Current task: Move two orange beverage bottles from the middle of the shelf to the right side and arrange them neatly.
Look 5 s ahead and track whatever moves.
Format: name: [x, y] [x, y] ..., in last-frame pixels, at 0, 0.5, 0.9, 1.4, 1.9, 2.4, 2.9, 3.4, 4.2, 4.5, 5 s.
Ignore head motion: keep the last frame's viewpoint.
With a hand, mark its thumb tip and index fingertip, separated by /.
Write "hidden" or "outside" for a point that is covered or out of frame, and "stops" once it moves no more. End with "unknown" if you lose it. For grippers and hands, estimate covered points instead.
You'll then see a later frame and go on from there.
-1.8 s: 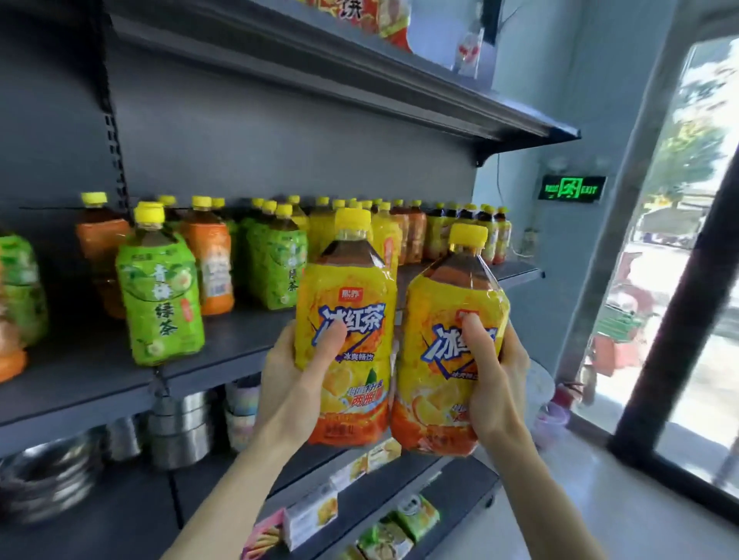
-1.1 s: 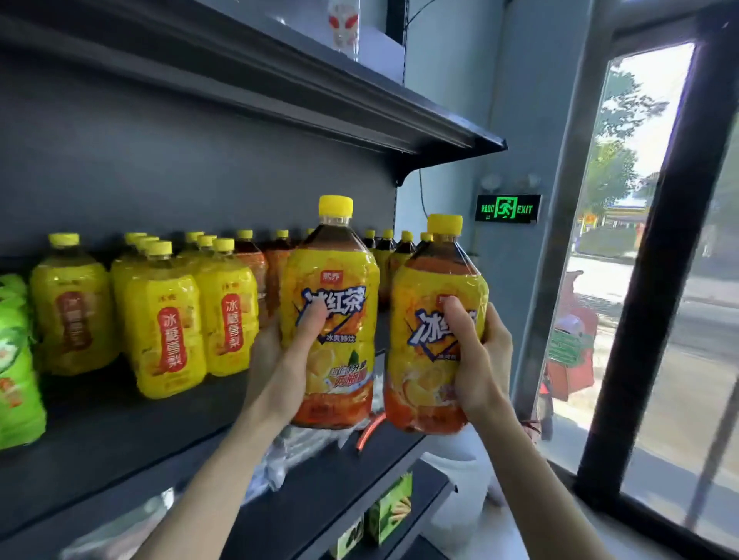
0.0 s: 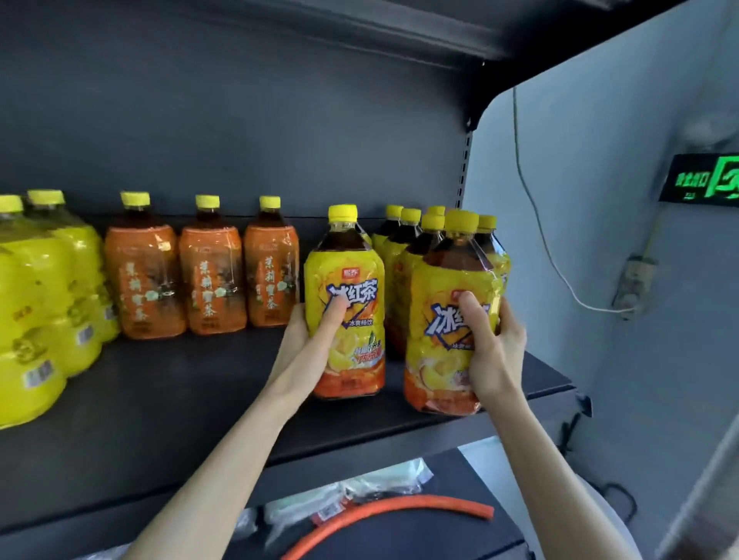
yellow-labelled iced black tea bottle: [344, 309] [379, 310] [368, 300] [358, 281] [356, 278] [349, 253] stops
yellow-labelled iced black tea bottle: [453, 321] [462, 315] [469, 316] [464, 312] [463, 311] [459, 314] [399, 313] [378, 297] [371, 294] [376, 296] [381, 301]
left hand: [339, 296]/[334, 285] [393, 313]/[348, 299] [374, 304]/[336, 288] [360, 285]/[331, 274] [356, 284]/[328, 274] [345, 282]/[329, 283] [400, 294]/[371, 273] [381, 284]/[353, 268] [371, 280]/[347, 264] [376, 282]/[355, 265] [322, 250]/[331, 253]
right hand: [461, 295]/[457, 293] [478, 291]/[460, 281] [477, 296]/[469, 283] [474, 292]/[466, 282] [472, 293]/[464, 281] [472, 297]/[472, 284] [423, 303]/[406, 295] [425, 276]/[444, 235] [423, 279]/[444, 240] [421, 281]/[442, 243] [407, 232]/[399, 233]

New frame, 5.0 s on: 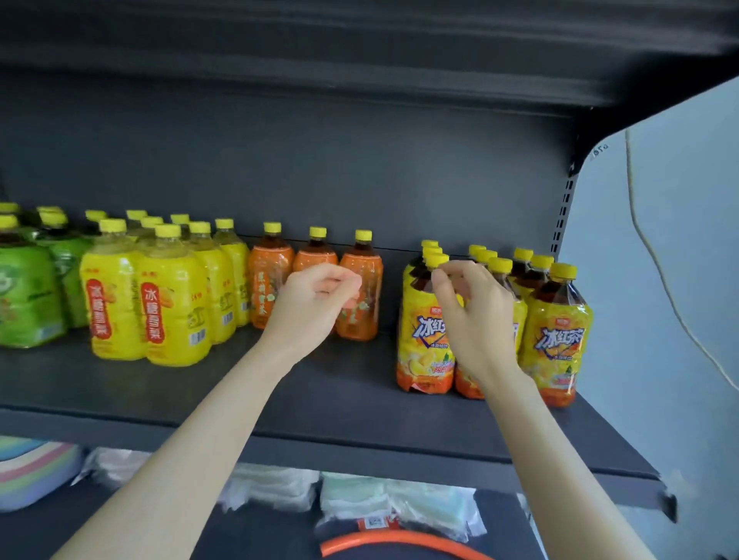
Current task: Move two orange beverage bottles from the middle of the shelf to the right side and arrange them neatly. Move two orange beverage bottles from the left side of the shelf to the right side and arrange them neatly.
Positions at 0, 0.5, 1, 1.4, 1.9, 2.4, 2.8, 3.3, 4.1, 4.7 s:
left hand: [358, 276]/[364, 280] outside outside outside outside outside outside outside outside outside
right hand: [438, 269]/[434, 269] outside outside outside outside outside outside outside outside outside

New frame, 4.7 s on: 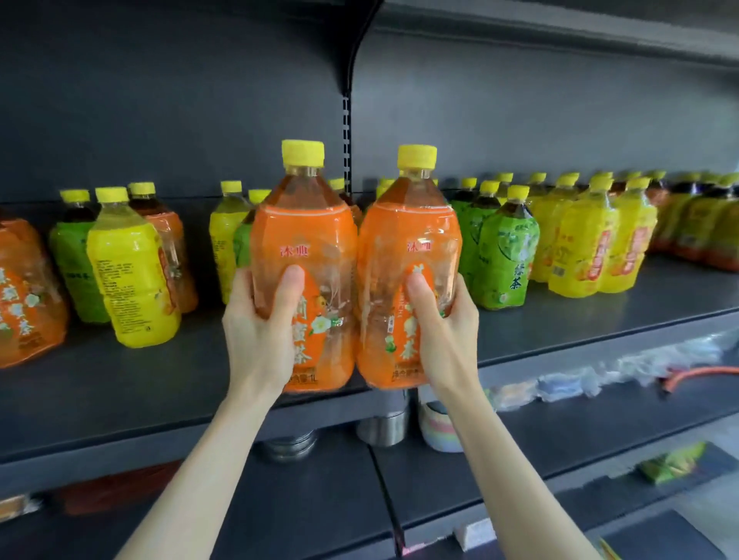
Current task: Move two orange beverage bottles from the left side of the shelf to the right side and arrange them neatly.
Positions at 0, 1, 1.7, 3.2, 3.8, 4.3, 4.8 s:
orange jasmine honey tea bottle: [408, 277] outside outside outside outside outside [721, 230]
orange jasmine honey tea bottle: [304, 277] outside outside [706, 219] [736, 190] stops
left hand: [292, 268]/[287, 255] outside outside [699, 215]/[656, 214] [712, 219]/[679, 218] outside/[707, 208] [724, 206]/[686, 210]
right hand: [409, 276]/[411, 265] outside outside outside outside outside [736, 235]/[716, 219]

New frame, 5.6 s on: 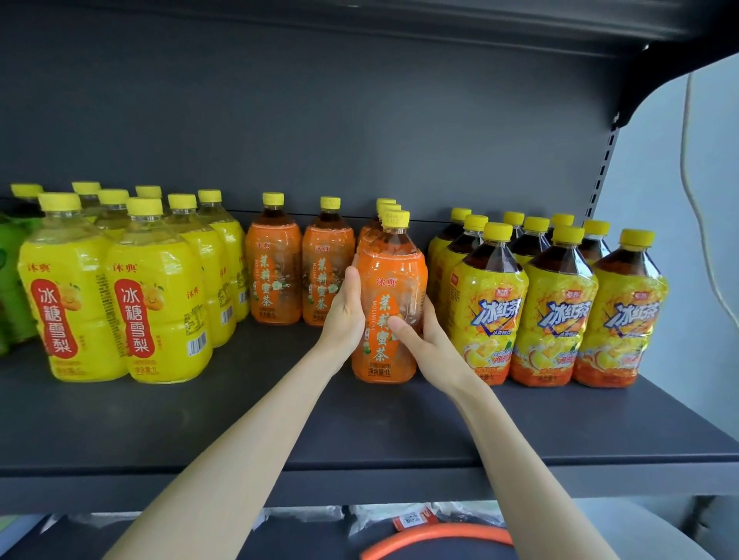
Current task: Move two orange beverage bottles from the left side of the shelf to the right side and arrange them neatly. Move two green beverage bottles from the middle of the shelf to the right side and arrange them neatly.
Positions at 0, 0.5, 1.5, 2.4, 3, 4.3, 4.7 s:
orange jasmine honey tea bottle: [389, 301] [375, 279] stops
left hand: [356, 265]/[366, 263] [348, 318]/[352, 314] outside outside outside outside outside
right hand: [385, 317]/[405, 285] [401, 333]/[414, 300] outside outside outside outside outside

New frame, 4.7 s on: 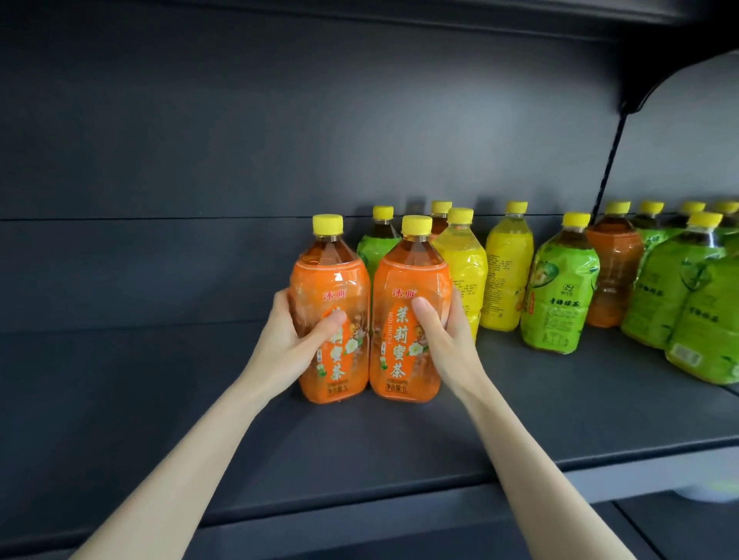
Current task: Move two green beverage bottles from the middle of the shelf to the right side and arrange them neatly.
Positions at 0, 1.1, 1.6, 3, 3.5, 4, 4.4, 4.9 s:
orange jasmine honey tea bottle: [410, 314] outside outside outside outside outside outside outside
orange jasmine honey tea bottle: [330, 314] outside outside outside outside outside outside outside
left hand: [342, 315]/[312, 283] outside outside outside outside outside outside outside
right hand: [410, 297]/[422, 274] outside outside outside outside outside outside outside

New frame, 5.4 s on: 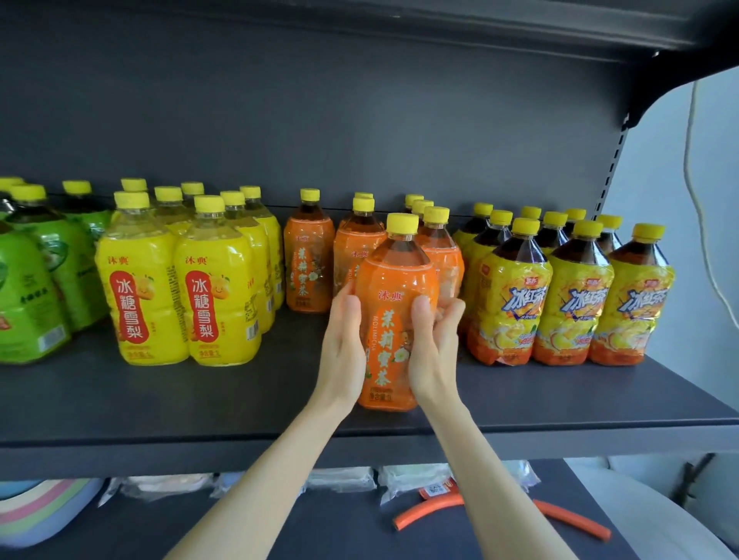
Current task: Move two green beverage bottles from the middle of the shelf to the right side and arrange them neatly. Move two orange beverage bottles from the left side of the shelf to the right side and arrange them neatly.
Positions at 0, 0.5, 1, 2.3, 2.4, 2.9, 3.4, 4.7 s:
orange jasmine honey tea bottle: [440, 266] [430, 289] [429, 289] [436, 282] [436, 282] [436, 282] hidden hidden
orange jasmine honey tea bottle: [395, 318] [366, 297] [363, 289] [367, 291] [367, 291] [367, 291] hidden hidden
left hand: [356, 297]/[362, 277] [381, 292]/[343, 270] [378, 282]/[343, 262] [318, 296]/[313, 284] [262, 293]/[262, 283] outside outside outside
right hand: [416, 299]/[423, 297] [412, 285]/[472, 259] [418, 296]/[445, 273] [406, 281]/[410, 267] [362, 269]/[363, 262] outside outside outside

